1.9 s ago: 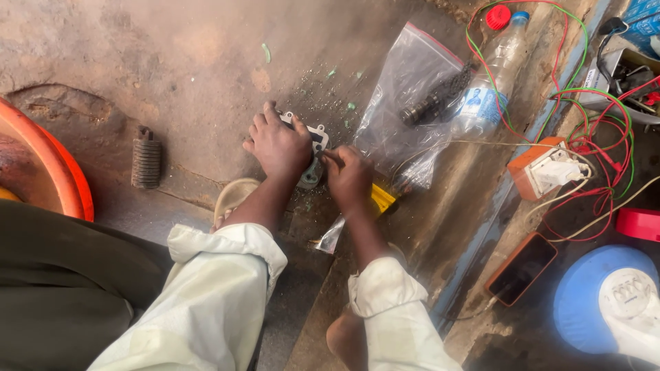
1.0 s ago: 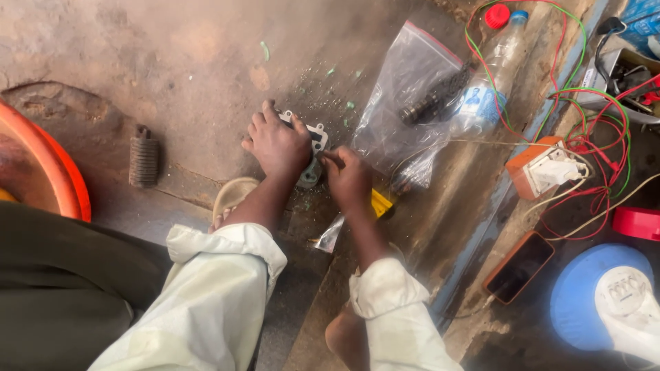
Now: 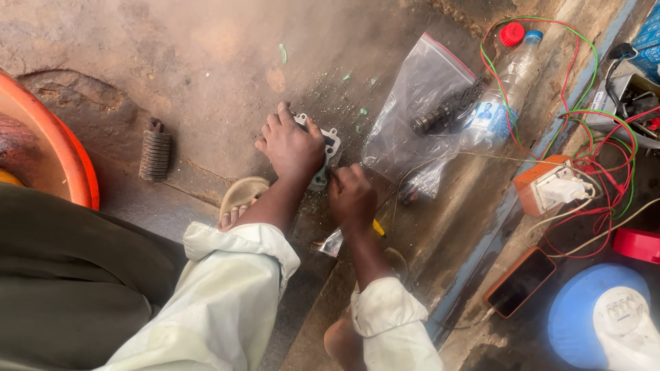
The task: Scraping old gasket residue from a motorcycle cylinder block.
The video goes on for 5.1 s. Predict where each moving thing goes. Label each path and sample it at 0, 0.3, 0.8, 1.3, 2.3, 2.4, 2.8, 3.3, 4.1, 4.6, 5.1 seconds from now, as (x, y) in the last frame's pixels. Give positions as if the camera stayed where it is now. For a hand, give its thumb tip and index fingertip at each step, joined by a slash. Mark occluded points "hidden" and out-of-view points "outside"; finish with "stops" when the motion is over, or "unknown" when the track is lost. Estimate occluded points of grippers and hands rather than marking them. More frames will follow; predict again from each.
grey metal cylinder block: (324, 150) (325, 150) (325, 149) (312, 155) (323, 164) (323, 165) (317, 156) (323, 150) (315, 157) (328, 167) (338, 166)
yellow utility knife: (375, 225) (377, 215) (379, 210) (405, 244) (357, 250) (366, 252) (350, 150) (358, 163) (355, 158) (352, 170) (360, 190)
left hand: (308, 122)/(281, 103) (308, 122)/(280, 104) (308, 122)/(280, 102) (329, 148)/(270, 116) (320, 195)/(307, 126) (332, 193)/(288, 125) (305, 197)/(299, 123) (313, 185)/(301, 121) (306, 124)/(273, 126) (328, 139)/(315, 128) (331, 133)/(321, 134)
right hand: (333, 176)/(334, 173) (334, 173)/(334, 176) (333, 168)/(337, 179) (363, 178)/(366, 174) (354, 199)/(354, 199) (360, 188)/(363, 187) (345, 152)/(347, 134) (351, 161)/(354, 148) (352, 162)/(359, 155) (355, 176)/(357, 163) (352, 182)/(359, 163)

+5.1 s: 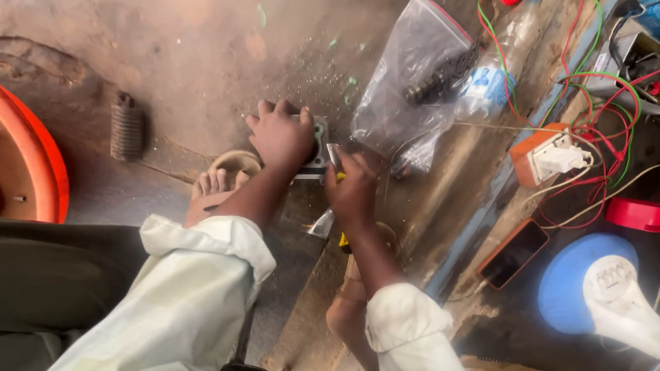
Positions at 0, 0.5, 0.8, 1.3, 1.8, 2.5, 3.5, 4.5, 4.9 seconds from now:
yellow utility knife: (339, 175) (332, 179) (330, 178) (332, 176) (329, 171) (328, 167) (327, 168) (326, 165) (325, 161)
right hand: (330, 167)/(338, 146) (325, 165)/(327, 151) (324, 163)/(327, 149) (327, 164)/(329, 150) (327, 164)/(329, 152) (326, 162)/(328, 153) (325, 161)/(327, 158) (325, 158)/(327, 154) (324, 160)/(326, 159)

